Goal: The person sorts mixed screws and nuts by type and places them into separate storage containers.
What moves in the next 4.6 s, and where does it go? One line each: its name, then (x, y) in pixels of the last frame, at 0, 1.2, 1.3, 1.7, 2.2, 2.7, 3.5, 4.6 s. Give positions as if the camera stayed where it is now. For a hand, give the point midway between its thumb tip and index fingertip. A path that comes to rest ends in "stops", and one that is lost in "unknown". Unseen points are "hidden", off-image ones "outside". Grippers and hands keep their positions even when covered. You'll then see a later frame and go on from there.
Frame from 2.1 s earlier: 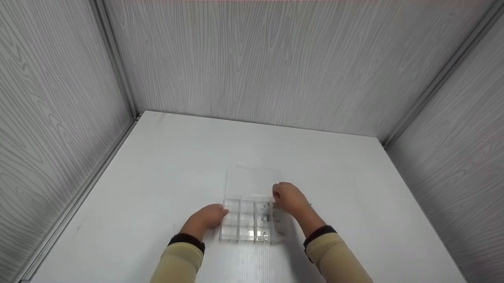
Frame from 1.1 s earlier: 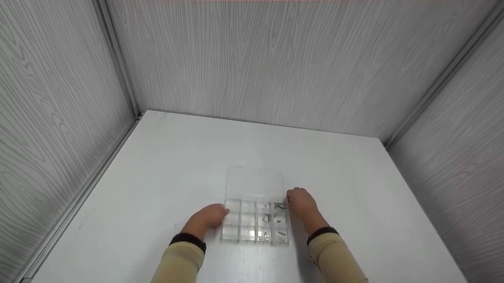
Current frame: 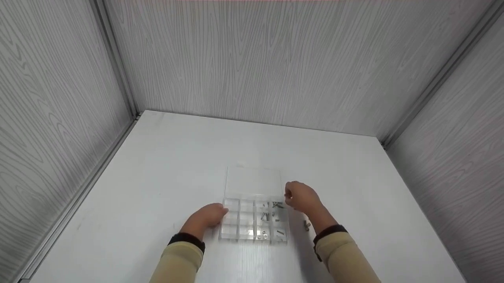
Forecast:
right hand: (285, 194) (289, 195) (289, 196) (288, 197) (288, 196) (289, 197) (264, 194) (293, 199)

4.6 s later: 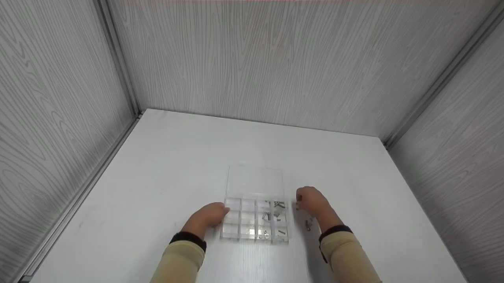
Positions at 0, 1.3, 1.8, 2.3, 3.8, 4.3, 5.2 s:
right hand: (294, 199) (291, 195) (270, 195) (275, 193) (293, 199) (275, 196) (287, 192)

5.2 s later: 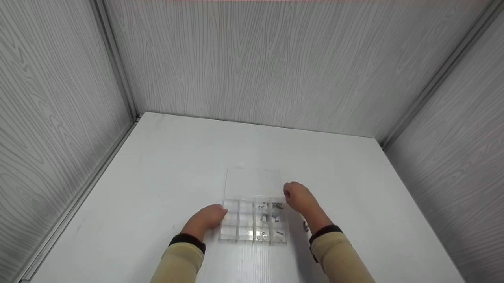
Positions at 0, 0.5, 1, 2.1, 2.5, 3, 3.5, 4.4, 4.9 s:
dark metal bolt: hidden hidden hidden (269, 209) (260, 217) stops
right hand: (285, 193) (301, 201) (304, 206) (266, 206) (261, 209) (286, 195) (299, 200) stops

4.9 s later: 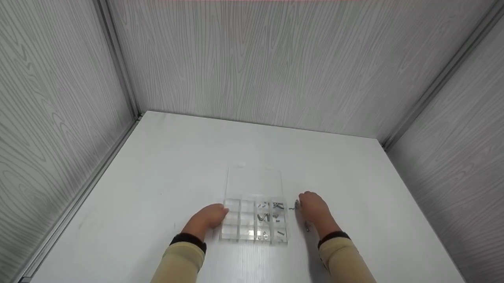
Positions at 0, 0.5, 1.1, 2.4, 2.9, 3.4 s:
dark hex nut: hidden hidden hidden (266, 218) (265, 234) (265, 234)
right hand: (297, 200) (298, 197) (300, 199) (264, 216) (272, 209) (294, 198)

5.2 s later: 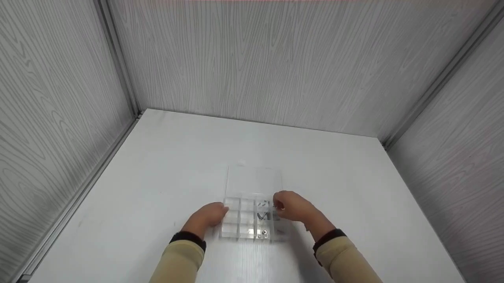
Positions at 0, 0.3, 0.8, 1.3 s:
silver hex nut: hidden hidden (262, 221) (261, 232)
right hand: (275, 206) (266, 212) (261, 218) (272, 205)

